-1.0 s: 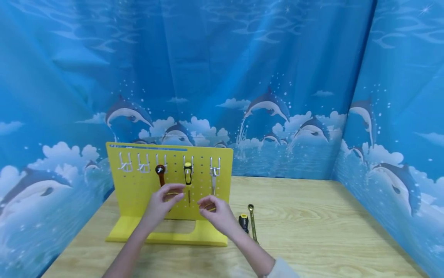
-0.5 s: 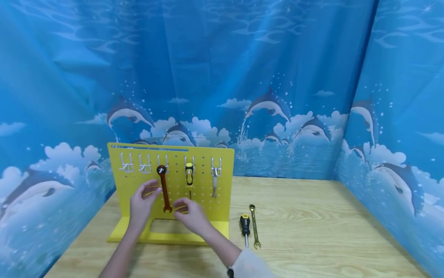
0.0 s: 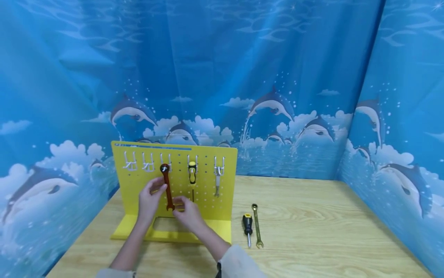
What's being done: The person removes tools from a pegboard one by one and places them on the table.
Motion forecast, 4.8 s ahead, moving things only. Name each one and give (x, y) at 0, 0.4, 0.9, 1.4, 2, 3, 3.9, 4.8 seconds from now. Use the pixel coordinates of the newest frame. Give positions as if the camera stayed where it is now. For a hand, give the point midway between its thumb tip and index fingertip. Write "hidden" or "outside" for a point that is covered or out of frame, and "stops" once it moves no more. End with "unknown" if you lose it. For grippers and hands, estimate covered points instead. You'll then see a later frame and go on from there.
red combination wrench: (168, 188) (169, 190) (169, 193) (171, 194) (178, 195) (220, 200) (257, 203) (268, 208)
left hand: (164, 182) (165, 182) (165, 185) (165, 187) (174, 187) (219, 190) (255, 191) (263, 189)
right hand: (172, 206) (171, 209) (172, 215) (174, 217) (181, 219) (219, 225) (253, 226) (265, 230)

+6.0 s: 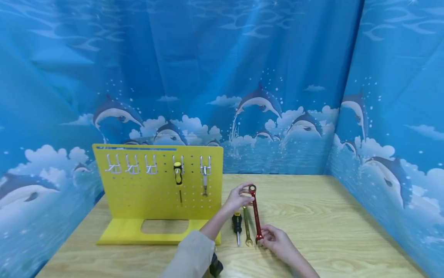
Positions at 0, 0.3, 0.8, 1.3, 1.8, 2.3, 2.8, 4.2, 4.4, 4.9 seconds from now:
red combination wrench: (256, 215) (255, 216) (255, 217) (256, 219) (256, 220) (256, 221) stops
left hand: (253, 191) (252, 193) (250, 193) (250, 195) (251, 199) (251, 201) (250, 200) (250, 195) stops
right hand: (259, 235) (258, 237) (257, 238) (258, 238) (259, 239) (259, 238) (258, 238) (263, 232) (264, 228) (258, 212)

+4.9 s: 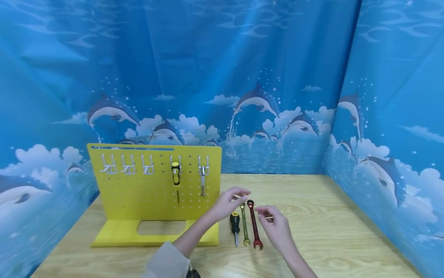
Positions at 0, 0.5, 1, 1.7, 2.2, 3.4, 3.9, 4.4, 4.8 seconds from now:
long yellow and black screwdriver: (177, 182) (177, 182) (177, 182) (177, 182) (177, 186) (183, 191) (203, 191) (226, 193) (241, 195)
left hand: (248, 195) (215, 195) (175, 186) (175, 178) (175, 179) (181, 185) (201, 182) (224, 178) (240, 178)
right hand: (256, 212) (229, 203) (193, 203) (177, 207) (177, 212) (183, 223) (201, 222) (226, 222) (241, 223)

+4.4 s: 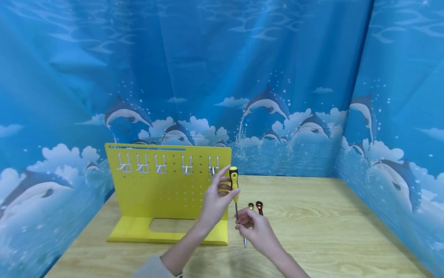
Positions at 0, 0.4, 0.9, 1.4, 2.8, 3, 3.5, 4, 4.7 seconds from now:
long yellow and black screwdriver: (235, 193) (251, 195) (261, 198) (269, 201) (274, 215) (273, 217) (273, 220) stops
left hand: (234, 178) (250, 178) (261, 180) (267, 180) (270, 199) (269, 200) (270, 204) (268, 207) (269, 207)
right hand: (235, 222) (250, 224) (260, 226) (270, 228) (277, 238) stops

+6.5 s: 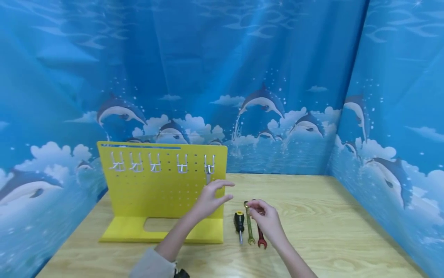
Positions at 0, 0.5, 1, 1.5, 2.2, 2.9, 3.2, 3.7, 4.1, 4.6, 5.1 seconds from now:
small silver wrench: (208, 179) (208, 179) (209, 180) (210, 184) (211, 189) (223, 190) (237, 189) (257, 191) (267, 196) (273, 201) (275, 206)
left hand: (233, 191) (209, 183) (206, 180) (208, 178) (209, 183) (223, 182) (236, 182) (256, 183) (266, 184) (271, 188) (273, 194)
right hand: (247, 207) (222, 195) (211, 193) (209, 196) (211, 201) (225, 203) (240, 202) (258, 204) (268, 208) (275, 211) (278, 217)

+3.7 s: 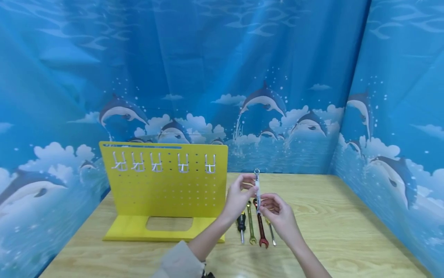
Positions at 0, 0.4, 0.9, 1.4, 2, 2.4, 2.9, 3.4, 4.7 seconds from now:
small silver wrench: (258, 191) (269, 195) (274, 201) (277, 205) (277, 213) (276, 216) (277, 218) (278, 220) (278, 223)
left hand: (256, 183) (267, 184) (272, 187) (275, 193) (275, 203) (273, 205) (275, 207) (275, 208) (276, 211)
right hand: (259, 203) (269, 207) (277, 210) (279, 217) (278, 225) (278, 228) (279, 230) stops

